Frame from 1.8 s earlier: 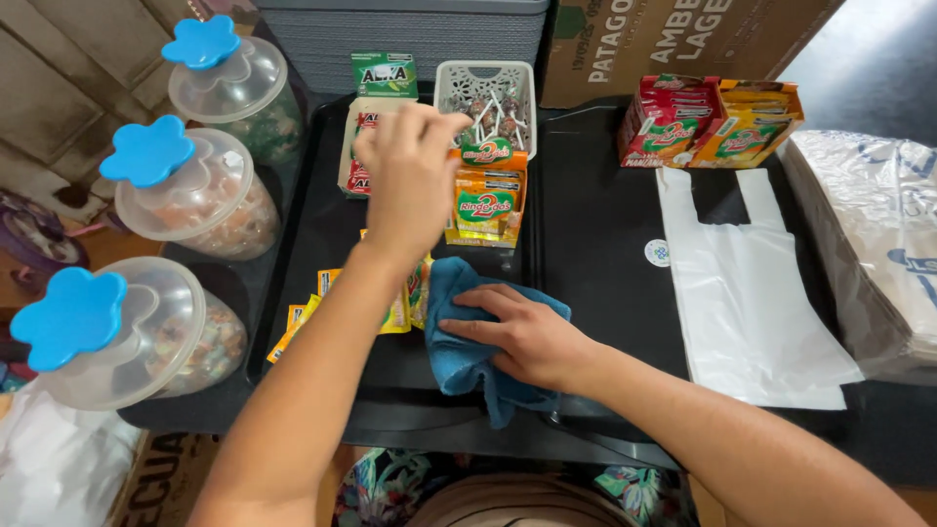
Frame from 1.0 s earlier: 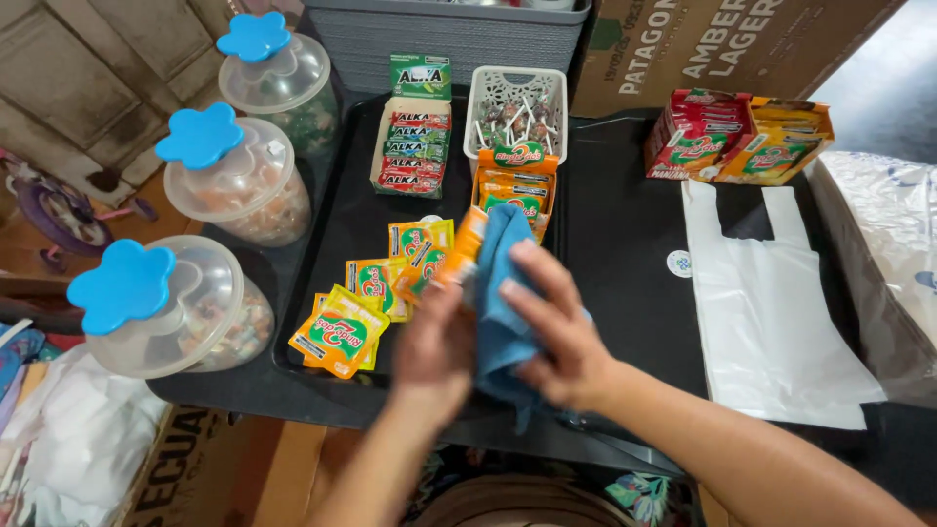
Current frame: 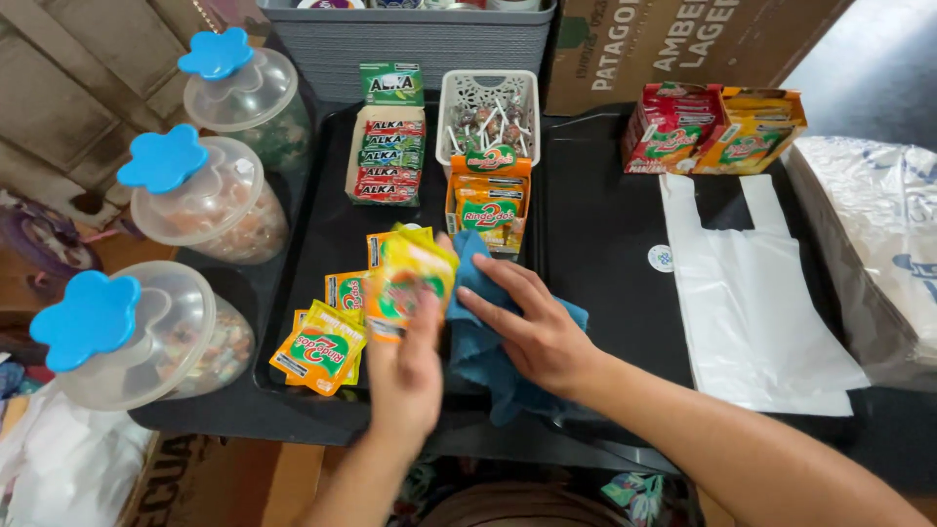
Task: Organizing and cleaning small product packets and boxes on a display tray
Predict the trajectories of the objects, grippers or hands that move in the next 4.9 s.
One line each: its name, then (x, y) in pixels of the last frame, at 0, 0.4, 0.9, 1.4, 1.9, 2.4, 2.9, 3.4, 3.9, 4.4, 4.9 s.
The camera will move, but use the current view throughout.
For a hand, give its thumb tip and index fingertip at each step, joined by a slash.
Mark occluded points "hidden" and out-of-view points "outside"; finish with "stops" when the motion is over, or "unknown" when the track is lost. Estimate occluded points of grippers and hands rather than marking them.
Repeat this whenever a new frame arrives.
blue cloth: (498, 334) (504, 342) (508, 347) (509, 350) (510, 351) (507, 354) (509, 352) (509, 350) stops
orange-yellow drink mix packet: (410, 284) (494, 183) (500, 198) (506, 200) (509, 200) (507, 202) (510, 200) (513, 198) (508, 199) hidden hidden
left hand: (447, 281)/(415, 245) (478, 187)/(475, 172) (484, 203)/(483, 195) (486, 195)/(490, 194) (487, 201)/(491, 198) (504, 235)/(491, 212) (483, 189)/(494, 188) (489, 197)/(495, 198) (485, 209)/(488, 209) (485, 178)/(496, 166) (493, 192)/(495, 124)
right hand: (501, 334)/(461, 298) (501, 334)/(459, 312) (501, 341)/(452, 316) (503, 343)/(455, 316) (499, 342)/(453, 315) (499, 346)/(452, 313) (498, 343)/(453, 316) (500, 346)/(454, 313) (498, 347)/(454, 315) stops

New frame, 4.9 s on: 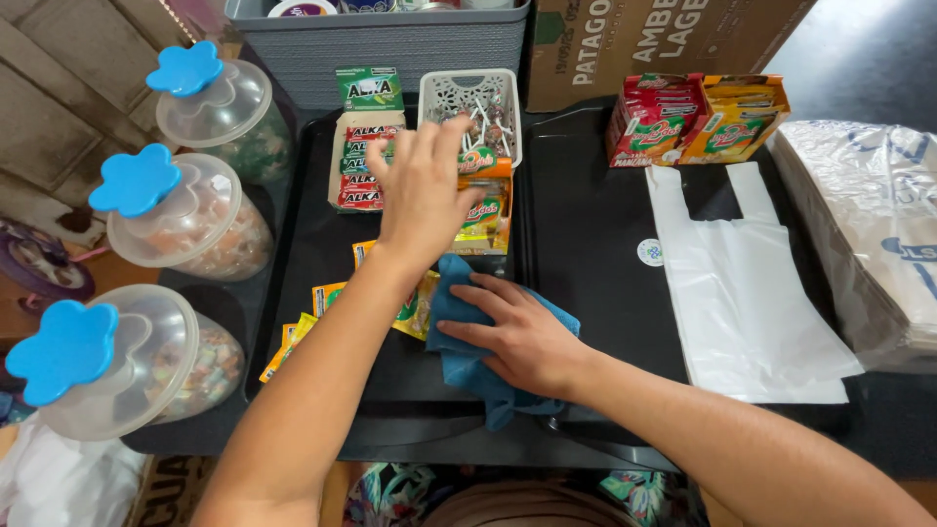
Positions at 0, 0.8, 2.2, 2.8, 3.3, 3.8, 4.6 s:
blue cloth: (495, 346) (500, 336) (477, 343) (495, 352) (495, 354) (497, 353) (474, 336)
orange-yellow drink mix packet: (416, 305) (413, 287) hidden (405, 225) (481, 193) hidden hidden
orange-yellow drink mix packet: (366, 255) (366, 255) (366, 255) (366, 255) (393, 263) (411, 269) hidden
left hand: (471, 194)/(468, 126) (410, 331)/(439, 281) (426, 318)/(433, 278) (406, 229)/(412, 210) (472, 192)/(479, 171) (403, 307)/(419, 245) (455, 357)/(483, 307)
right hand: (487, 347)/(440, 325) (514, 309)/(471, 288) (480, 430)/(438, 367) (491, 363)/(440, 329) (494, 372)/(438, 335) (495, 355)/(442, 333) (489, 397)/(454, 319)

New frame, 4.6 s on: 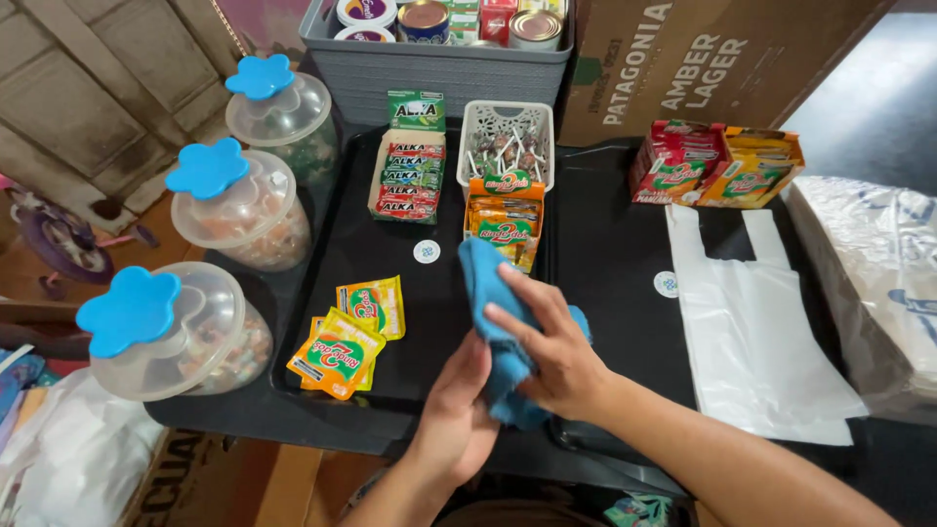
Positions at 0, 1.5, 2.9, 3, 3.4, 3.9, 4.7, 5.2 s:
blue cloth: (505, 329) (519, 365) (517, 349) (517, 335) (505, 331) (506, 316) (497, 330) (493, 338)
orange-yellow drink mix packet: (372, 306) (372, 306) (436, 261) (460, 278) (522, 264) (490, 267) (431, 274) (515, 188)
left hand: (484, 349)/(510, 309) (488, 192)/(503, 180) (442, 270)/(441, 246) (428, 267)/(417, 246) (484, 324)/(501, 302) (452, 325)/(518, 299) (428, 281)/(435, 263) (518, 198)/(511, 176)
right hand: (515, 386)/(487, 313) (499, 361)/(468, 310) (533, 326)/(513, 271) (540, 325)/(531, 264) (509, 389)/(480, 325) (523, 373)/(491, 314) (518, 347)/(468, 314) (489, 366)/(459, 326)

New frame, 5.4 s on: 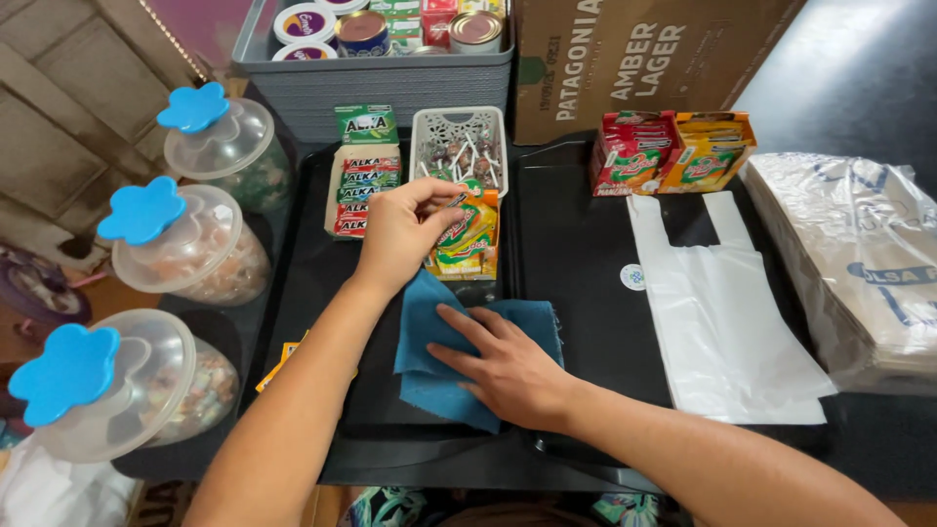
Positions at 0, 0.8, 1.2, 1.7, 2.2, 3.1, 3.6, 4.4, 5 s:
blue cloth: (466, 351) (466, 365) (470, 361) (467, 359) (465, 353) (473, 321) (437, 340) (466, 371) (467, 373)
orange-yellow drink mix packet: (277, 372) (277, 372) (277, 372) (277, 372) (311, 372) (416, 334) (363, 339) (457, 234) (466, 236)
left hand: (471, 212)/(468, 191) (459, 246)/(454, 215) (457, 239)/(452, 232) (457, 252)/(440, 194) (351, 383)/(323, 326) (410, 316)/(395, 288) (417, 354)/(409, 308) (448, 241)/(458, 220) (447, 266)/(449, 228)
right hand: (461, 379)/(425, 345) (467, 379)/(428, 348) (467, 380)/(430, 348) (467, 382)/(431, 347) (485, 373)/(440, 341) (496, 356)/(481, 310) (475, 358)/(434, 327) (477, 366)/(436, 356) (481, 365)/(434, 355)

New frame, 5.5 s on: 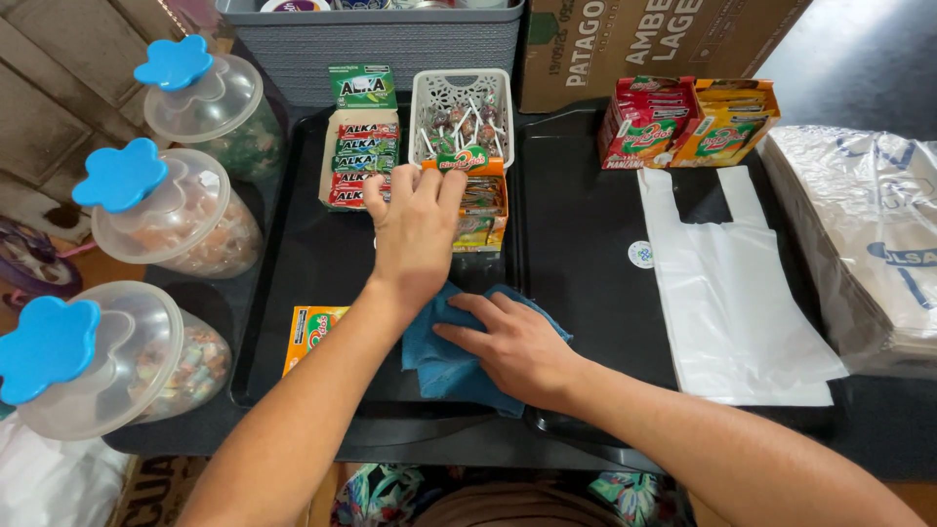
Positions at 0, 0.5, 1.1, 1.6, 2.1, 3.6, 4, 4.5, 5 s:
blue cloth: (468, 347) (470, 348) (464, 339) (466, 315) (471, 330) (457, 326) (451, 326) (457, 337) (457, 337)
orange-yellow drink mix packet: (315, 332) (315, 332) (327, 332) (377, 306) (406, 344) (463, 177) (449, 214) (440, 196) (441, 204)
left hand: (448, 210)/(457, 189) (466, 206)/(476, 191) (361, 358)/(325, 298) (370, 289)/(393, 263) (406, 321)/(424, 280) (465, 192)/(457, 174) (460, 224)/(432, 176) (447, 230)/(430, 212) (447, 226)/(429, 228)
right hand: (482, 341)/(436, 328) (482, 344)/(437, 329) (453, 391)/(446, 334) (468, 359)/(496, 342) (466, 351)/(447, 293) (449, 366)/(421, 330) (445, 402)/(422, 336) (484, 188)/(492, 180) (478, 179)/(484, 172)

